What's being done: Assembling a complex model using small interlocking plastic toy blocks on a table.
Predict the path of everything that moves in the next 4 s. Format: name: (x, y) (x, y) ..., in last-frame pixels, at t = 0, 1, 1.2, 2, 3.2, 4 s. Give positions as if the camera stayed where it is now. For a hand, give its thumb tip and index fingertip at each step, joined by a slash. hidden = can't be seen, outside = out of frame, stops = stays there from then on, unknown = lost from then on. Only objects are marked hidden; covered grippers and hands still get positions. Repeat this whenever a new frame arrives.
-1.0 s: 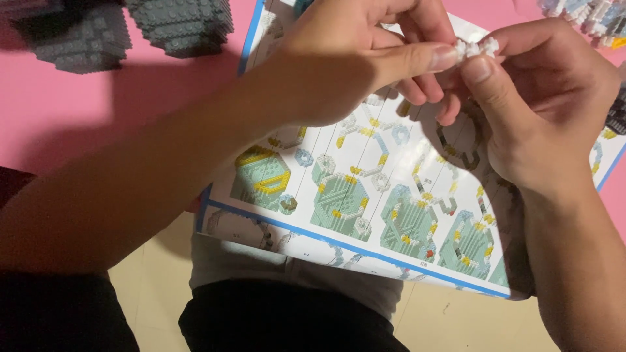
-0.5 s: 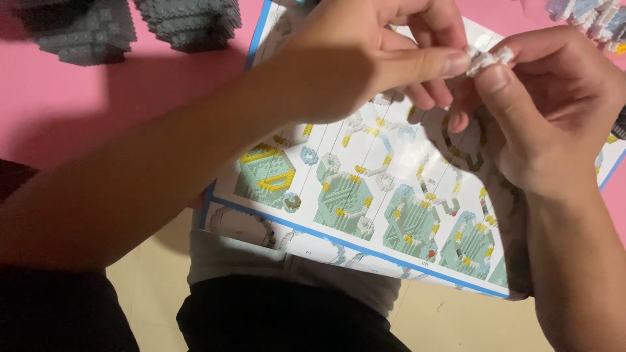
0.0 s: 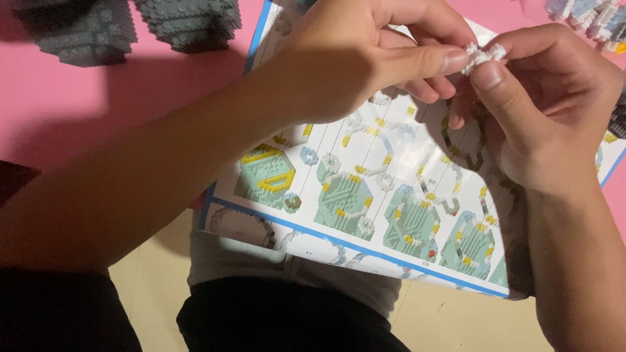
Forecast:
left hand: (464, 59)/(475, 51) (454, 65)/(460, 52) (455, 65)/(461, 53) (452, 65)/(461, 54) (452, 63)/(461, 55) (447, 66)/(460, 53)
right hand: (480, 64)/(488, 62) (475, 70)/(478, 70) (471, 73)/(474, 69) (470, 73)/(475, 74) stops

